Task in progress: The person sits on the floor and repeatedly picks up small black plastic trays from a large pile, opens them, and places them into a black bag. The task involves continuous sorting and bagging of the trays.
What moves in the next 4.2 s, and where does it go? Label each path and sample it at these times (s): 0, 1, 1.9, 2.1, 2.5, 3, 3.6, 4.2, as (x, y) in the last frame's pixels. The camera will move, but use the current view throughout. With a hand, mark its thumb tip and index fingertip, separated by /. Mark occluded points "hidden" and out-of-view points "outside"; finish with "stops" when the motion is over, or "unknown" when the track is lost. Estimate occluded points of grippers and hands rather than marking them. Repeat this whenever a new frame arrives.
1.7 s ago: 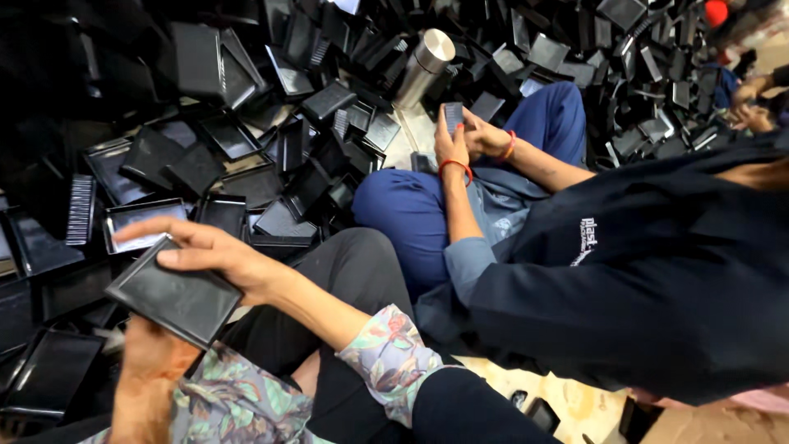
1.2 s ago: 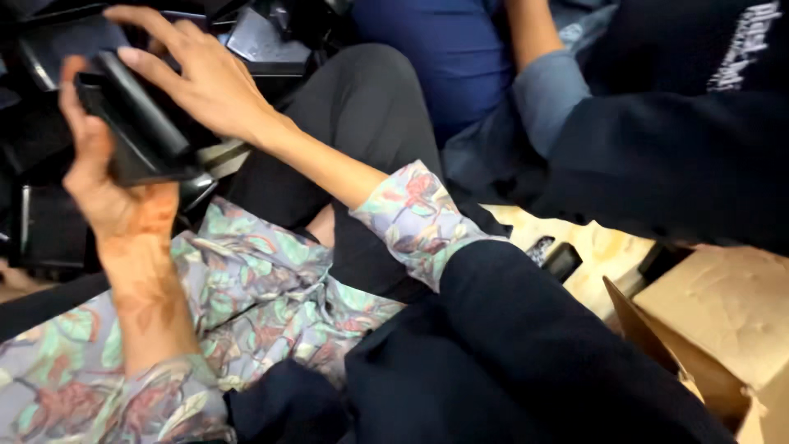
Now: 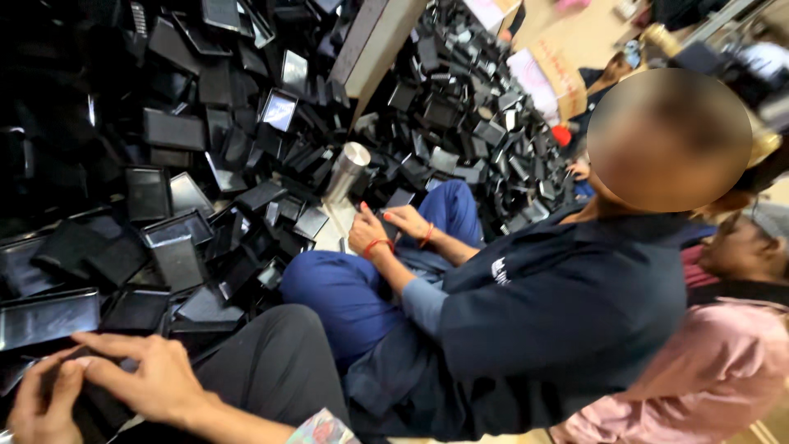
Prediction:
black plastic tray case: (101, 397) (99, 417) (85, 434) (81, 438) (83, 435) (76, 434) (77, 432) (69, 429)
left hand: (75, 361)/(73, 357) (57, 370)/(79, 363) (45, 411)/(64, 401) (40, 417)/(59, 402) (36, 408)/(52, 391) (27, 398)/(48, 382) (29, 396)/(53, 382) (14, 396)/(48, 370)
right hand: (85, 368)/(83, 342) (81, 386)/(78, 351) (67, 397)/(59, 371) (65, 404)/(56, 378) (58, 399)/(52, 375) (52, 400)/(40, 375) stops

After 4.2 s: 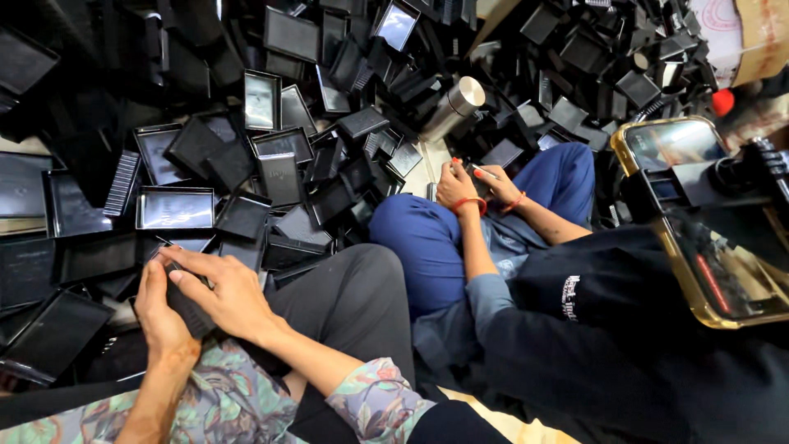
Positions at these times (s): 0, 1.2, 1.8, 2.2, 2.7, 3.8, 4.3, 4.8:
black plastic tray case: (189, 302) (193, 303) (188, 303) (193, 299) (149, 291) (250, 408) (246, 418) (246, 418)
black plastic tray case: hidden hidden hidden hidden hidden (203, 289) (206, 284) (219, 300)
left hand: (150, 265)/(173, 249) (155, 265)/(187, 251) (143, 266)/(181, 254) (151, 264)/(182, 243) (82, 263)/(122, 258) (294, 329)/(293, 316) (147, 266)/(179, 245) (185, 270)/(216, 258)
right hand: (177, 279)/(167, 253) (177, 282)/(168, 255) (173, 286)/(164, 258) (178, 275)/(172, 252) (161, 325)/(161, 267) (344, 135)/(341, 127) (239, 152)/(224, 144) (261, 124)/(278, 80)

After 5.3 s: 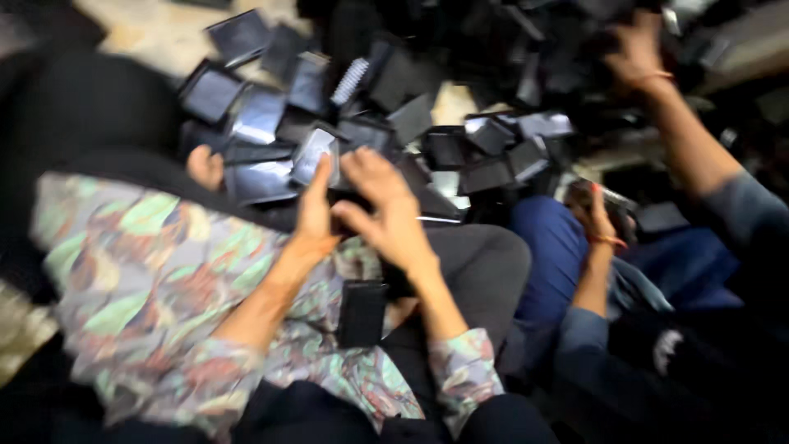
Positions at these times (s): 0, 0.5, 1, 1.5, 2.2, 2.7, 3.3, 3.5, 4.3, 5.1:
black plastic tray case: (349, 203) (307, 204) (298, 184) (306, 177) (352, 185) (360, 182) (338, 187) (326, 192) (366, 217) (371, 219)
left hand: (323, 159)/(363, 164) (287, 172)/(307, 179) (271, 163)/(294, 161) (286, 157)/(313, 151) (337, 157)/(363, 153) (345, 151)/(371, 148) (312, 150)/(338, 159) (291, 150)/(321, 162) (337, 190)/(345, 193) (353, 211)/(352, 195)
right hand: (341, 206)/(350, 159) (327, 215)/(342, 179) (304, 207)/(321, 171) (285, 214)/(296, 174) (352, 197)/(366, 163) (365, 196)/(372, 166) (343, 230)/(356, 188) (317, 248)/(339, 199) (373, 214)/(394, 195) (383, 221)/(396, 201)

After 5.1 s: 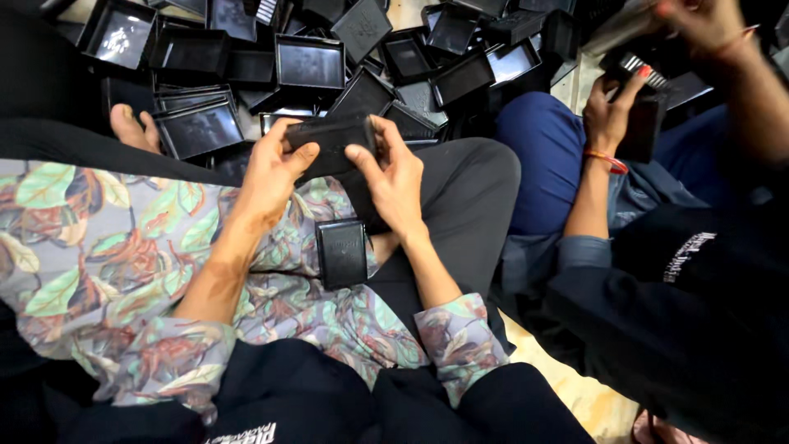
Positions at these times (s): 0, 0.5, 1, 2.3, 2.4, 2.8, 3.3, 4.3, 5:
black plastic tray case: (330, 146) (311, 269) (310, 288) stops
black plastic tray case: hidden hidden hidden (316, 137) (314, 138) (289, 150) (309, 134) (314, 98) (320, 166)
left hand: (319, 145)/(315, 128) (320, 252)/(332, 215) (343, 122)/(352, 114) (269, 107)/(302, 117) (266, 105)/(297, 110) (259, 100)/(279, 112) (250, 95)/(283, 107) (245, 89)/(273, 91) (318, 137)/(318, 138)
right hand: (350, 148)/(362, 124) (450, 84)/(457, 46) (397, 92)/(400, 84) unknown

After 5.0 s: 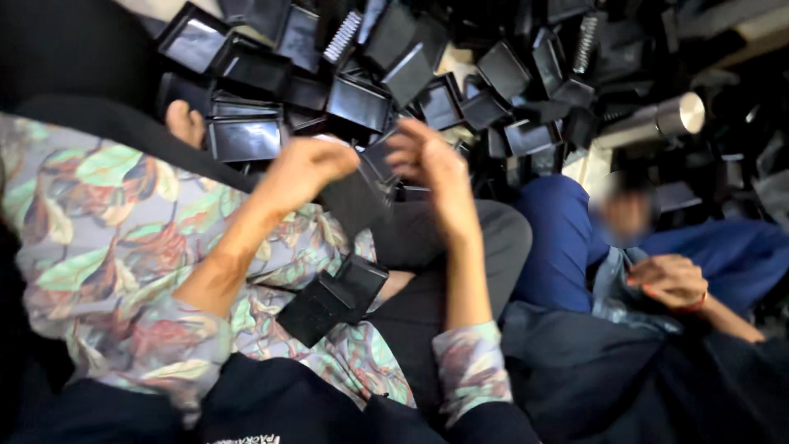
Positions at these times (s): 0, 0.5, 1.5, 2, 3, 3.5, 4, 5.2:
black plastic tray case: (355, 200) (373, 287) stops
black plastic tray case: hidden hidden (344, 163) (341, 154) (342, 154) (321, 283) (328, 255) (328, 255)
left hand: (352, 170)/(351, 171) (346, 124)/(352, 107) (330, 115)/(356, 120) (312, 103)/(347, 108) (327, 122)/(326, 127) (362, 255)/(363, 244) (352, 148)/(347, 131) (366, 13)/(375, 20)
right hand: (425, 141)/(409, 124) (439, 123)/(436, 102) (372, 129)/(392, 94) (353, 147)/(361, 114) (372, 170)/(382, 149) (489, 68)/(491, 37) (413, 80)/(414, 61) (442, 92)/(443, 68)

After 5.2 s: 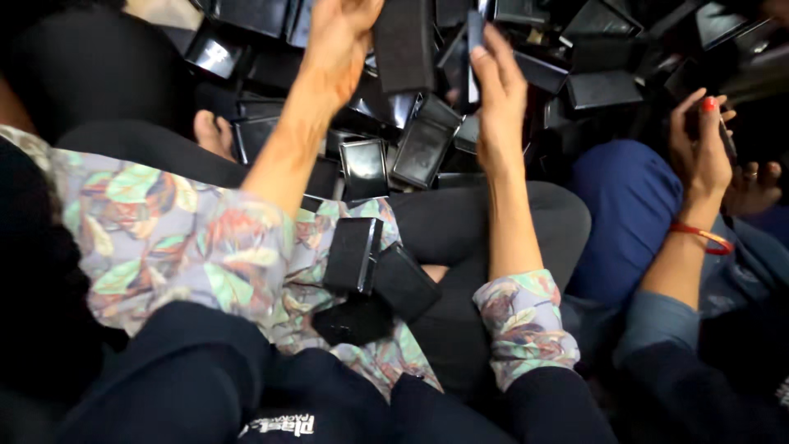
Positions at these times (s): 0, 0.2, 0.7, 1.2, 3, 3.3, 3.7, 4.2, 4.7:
black plastic tray case: (404, 44) (377, 85) (373, 105) (353, 92) (315, 293) stops
black plastic tray case: hidden hidden hidden hidden (362, 41) (348, 43) (369, 81) (355, 51) (396, 62)
left hand: outside (358, 13)/(391, 21) (339, 32)/(385, 27) (310, 35)/(358, 44) outside outside (344, 18)/(370, 30) outside/(360, 7) (379, 25)/(370, 33)
right hand: (470, 55)/(473, 26) (396, 78)/(404, 41) (383, 103)/(396, 63) (369, 134)/(385, 80) (533, 25)/outside (432, 7)/outside (365, 80)/(385, 27) (366, 104)/(382, 53) (426, 63)/(424, 57)

